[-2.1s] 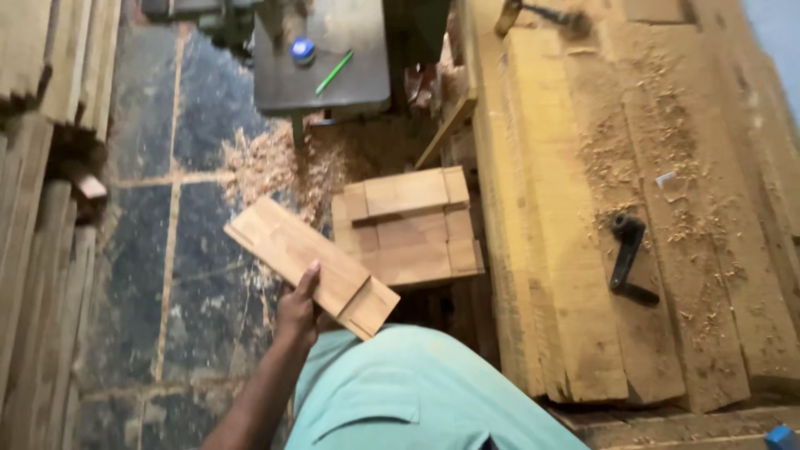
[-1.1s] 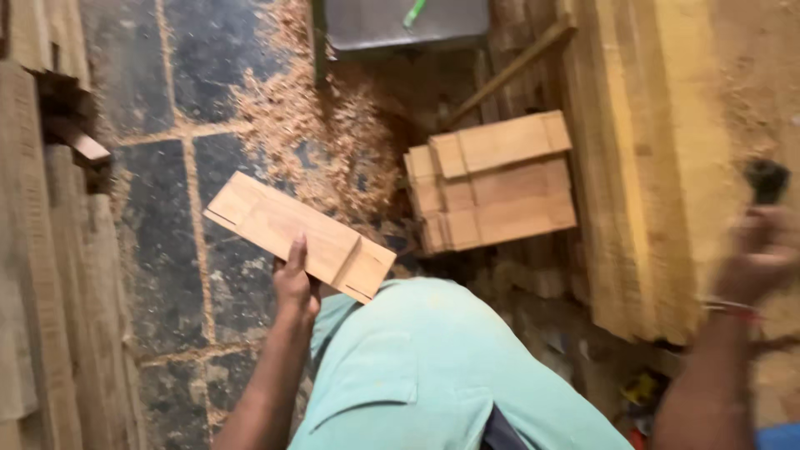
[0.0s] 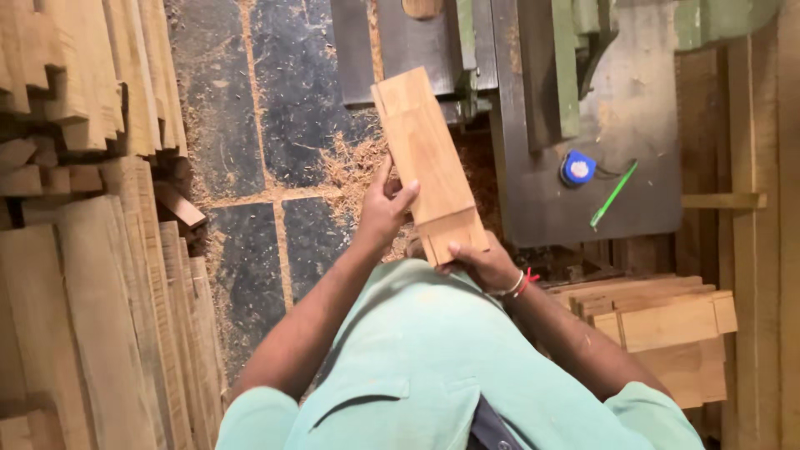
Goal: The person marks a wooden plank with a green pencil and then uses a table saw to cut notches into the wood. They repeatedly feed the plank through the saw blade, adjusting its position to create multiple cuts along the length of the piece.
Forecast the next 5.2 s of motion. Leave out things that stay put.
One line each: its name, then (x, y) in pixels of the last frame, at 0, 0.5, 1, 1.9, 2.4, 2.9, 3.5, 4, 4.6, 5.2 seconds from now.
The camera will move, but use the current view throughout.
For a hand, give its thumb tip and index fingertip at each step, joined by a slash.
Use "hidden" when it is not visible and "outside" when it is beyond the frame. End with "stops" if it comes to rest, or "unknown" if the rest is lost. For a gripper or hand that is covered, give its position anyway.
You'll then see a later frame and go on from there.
notched wooden plank: (429, 166) (438, 85) (432, 55) (430, 45) (428, 32) (432, 58) (443, 67) (437, 50) (432, 15) (466, 65)
left hand: (416, 183)/(391, 150) (422, 85)/(405, 59) (417, 53)/(400, 29) (416, 38)/(400, 16) (414, 27)/(396, 7) (413, 45)/(414, 48) (408, 68)/(398, 48) (419, 47)/(400, 21) (415, 5)/outside (411, 52)/(408, 25)
right hand: (452, 245)/(437, 237) (448, 146)/(435, 144) (439, 126)/(430, 127) (438, 113)/(430, 112) (438, 99)/(431, 98) (439, 129)/(443, 118) (452, 148)/(459, 139) (444, 118)/(442, 114) (438, 73)/(441, 70) (466, 123)/(467, 116)

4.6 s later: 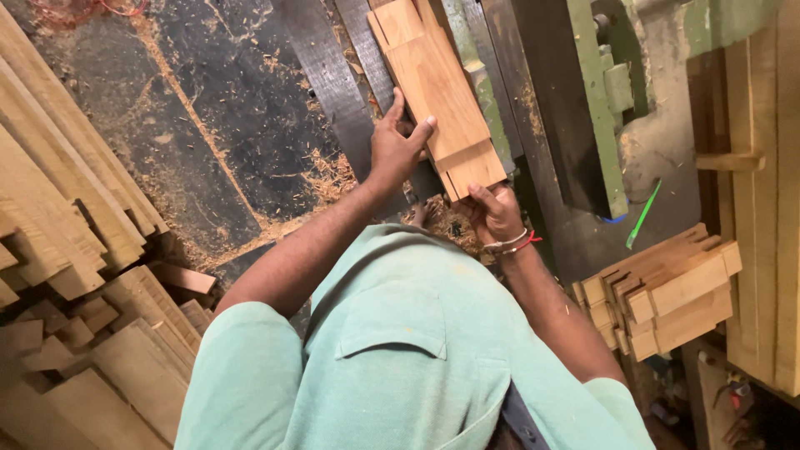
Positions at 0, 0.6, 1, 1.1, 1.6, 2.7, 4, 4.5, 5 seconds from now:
notched wooden plank: (436, 98) (506, 179) (449, 171) (453, 170) (443, 135) (435, 104) (393, 161) stops
green metal saw fence: (464, 37) (464, 37) (464, 37) (464, 37) (464, 37) (464, 37) hidden (409, 22) (407, 21)
left hand: (432, 120)/(396, 87) (460, 201)/(453, 179) (446, 185)/(441, 185) (449, 180)/(445, 185) (444, 148)/(440, 155) (431, 116)/(429, 126) unknown
right hand: (474, 184)/(468, 167) (553, 294)/(540, 266) (502, 263)/(493, 244) (497, 254)/(487, 245) (487, 225)/(480, 227) (478, 197)/(472, 197) (474, 234)/(462, 234) (384, 314)/(378, 310) (462, 248)/(450, 243)

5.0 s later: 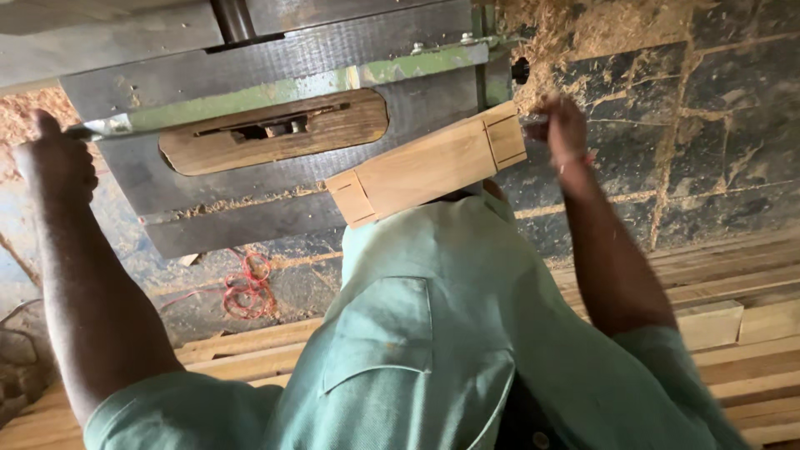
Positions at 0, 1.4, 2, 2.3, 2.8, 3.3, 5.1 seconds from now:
black metal crank wrench: (538, 127) (485, 89) (508, 79) (508, 77) (506, 77) (504, 78) hidden
green metal saw fence: (294, 90) (302, 97) (304, 97) (306, 96) (303, 93) (307, 92) (245, 83)
left hand: (36, 114)/(67, 142) (428, 56)/(437, 43) (436, 52)/(444, 43) (440, 64)/(443, 42) (430, 53)/(436, 43) (432, 53)/(435, 45) (136, 124)/(119, 137)
right hand: (554, 96)/(541, 105) (487, 62)/(480, 66) (517, 59)/(513, 76) (519, 58)/(513, 74) (516, 56)/(511, 75) (512, 58)/(509, 76) unknown

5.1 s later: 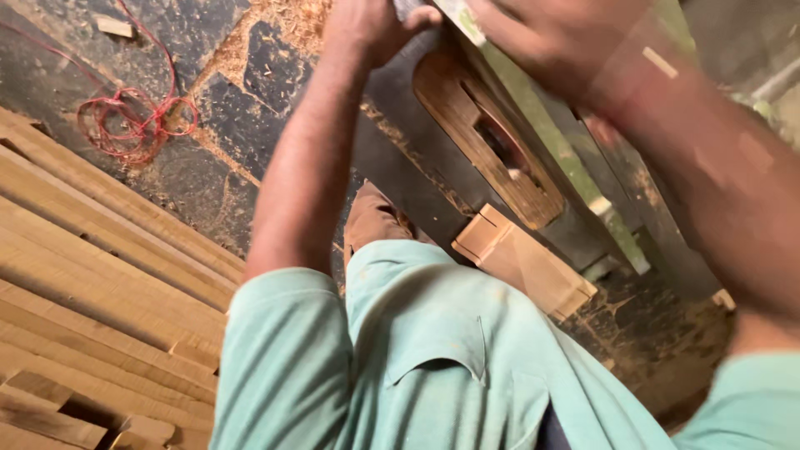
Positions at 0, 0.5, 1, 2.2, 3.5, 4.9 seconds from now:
notched wooden plank: hidden hidden hidden (585, 248) (574, 235) (612, 277)
green metal saw fence: (531, 110) (495, 95) hidden (672, 299) stops
left hand: (438, 18)/outside (433, 15)/outside (318, 90)/(295, 77) (572, 269)/(540, 240) (563, 257)/(530, 228) (585, 298)/(559, 271)

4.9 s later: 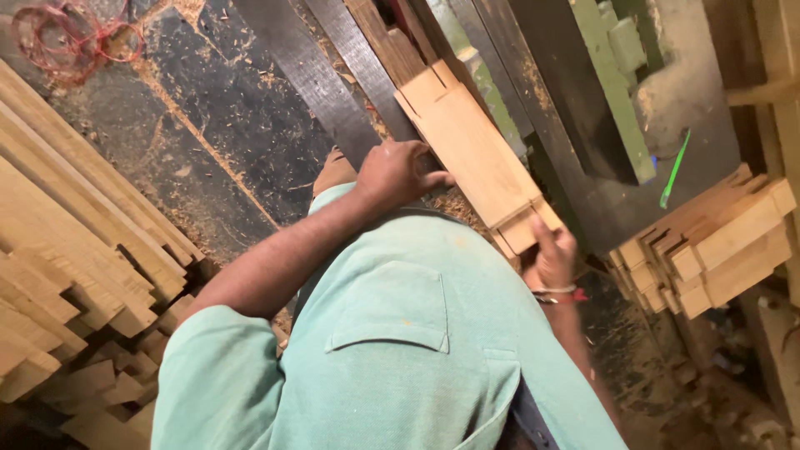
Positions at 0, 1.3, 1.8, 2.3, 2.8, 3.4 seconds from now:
notched wooden plank: (476, 157) (453, 129) (447, 122) (442, 112) (432, 94) (435, 96)
left hand: (447, 182)/(425, 152) (441, 127)/(442, 131) (436, 114)/(438, 120) (431, 105)/(432, 111) (420, 85)/(423, 93) (423, 97)/(427, 103)
right hand: (537, 215)/(539, 212) (505, 215)/(497, 208) (499, 204)/(491, 200) (496, 197)/(488, 191) (487, 181)/(481, 178) (493, 191)/(488, 185)

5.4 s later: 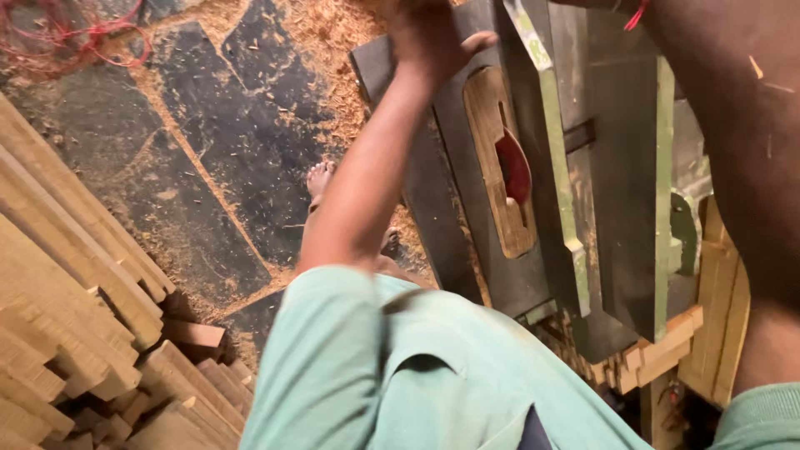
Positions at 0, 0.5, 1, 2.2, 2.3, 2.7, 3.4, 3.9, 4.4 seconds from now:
notched wooden plank: hidden hidden hidden (537, 281) (535, 279) (532, 272) (533, 265) (530, 253) (536, 261)
green metal saw fence: (555, 131) (549, 216) stops
left hand: (487, 29)/outside (386, 85)/(391, 73) (400, 164)/(401, 140) (522, 299)/(495, 256) (521, 296)/(494, 253) (519, 292)/(493, 248) (519, 282)/(490, 237) (514, 268)/(485, 223) (517, 276)/(490, 231)

